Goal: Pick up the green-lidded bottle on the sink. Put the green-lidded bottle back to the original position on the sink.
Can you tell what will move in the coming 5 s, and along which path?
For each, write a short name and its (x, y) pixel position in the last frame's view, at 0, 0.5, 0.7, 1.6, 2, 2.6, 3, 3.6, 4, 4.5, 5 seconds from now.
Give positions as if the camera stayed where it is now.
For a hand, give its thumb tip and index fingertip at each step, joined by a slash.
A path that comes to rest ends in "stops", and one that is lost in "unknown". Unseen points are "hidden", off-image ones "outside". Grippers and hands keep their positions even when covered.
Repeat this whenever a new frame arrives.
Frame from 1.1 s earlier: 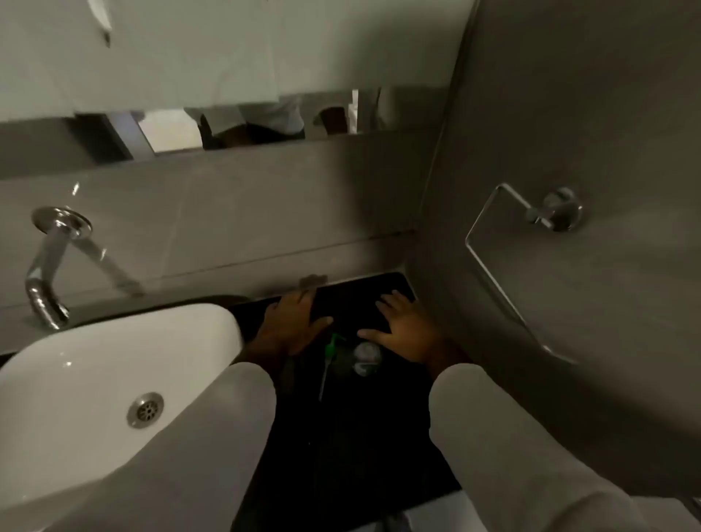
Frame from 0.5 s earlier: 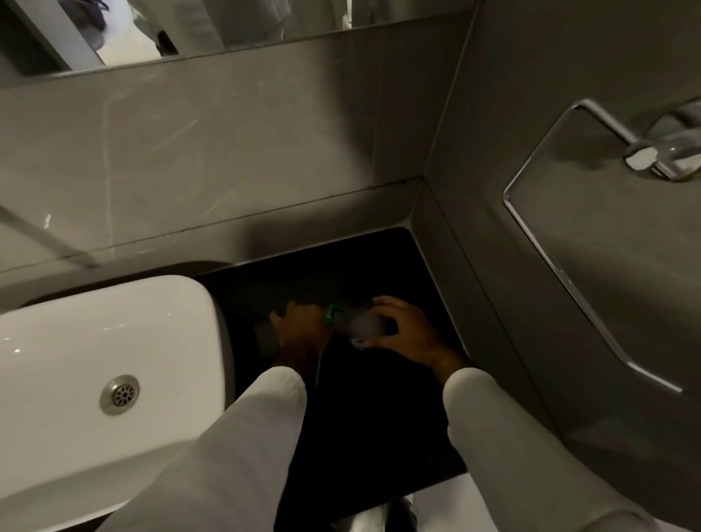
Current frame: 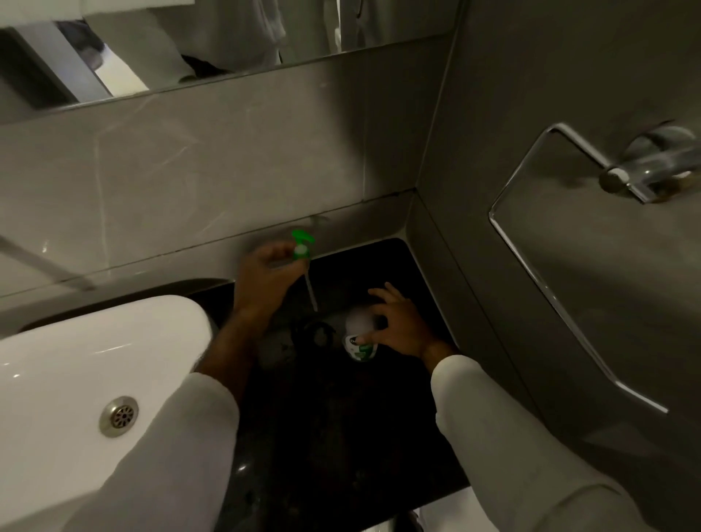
green pump dispenser top with tube: (301, 251) (336, 263) (348, 286) (360, 308) (360, 307) (358, 310) (355, 307) (356, 305) (355, 307) (356, 309) (360, 322)
left hand: (310, 262)/(305, 252) (342, 273)/(337, 254) (352, 296)/(349, 280) (371, 324)/(354, 293) (366, 323)/(347, 294) (365, 324)/(350, 291) (360, 321)/(340, 286) (364, 319)/(355, 317) (367, 299)/(351, 298) (351, 304)/(366, 301) (360, 320)/(372, 313)

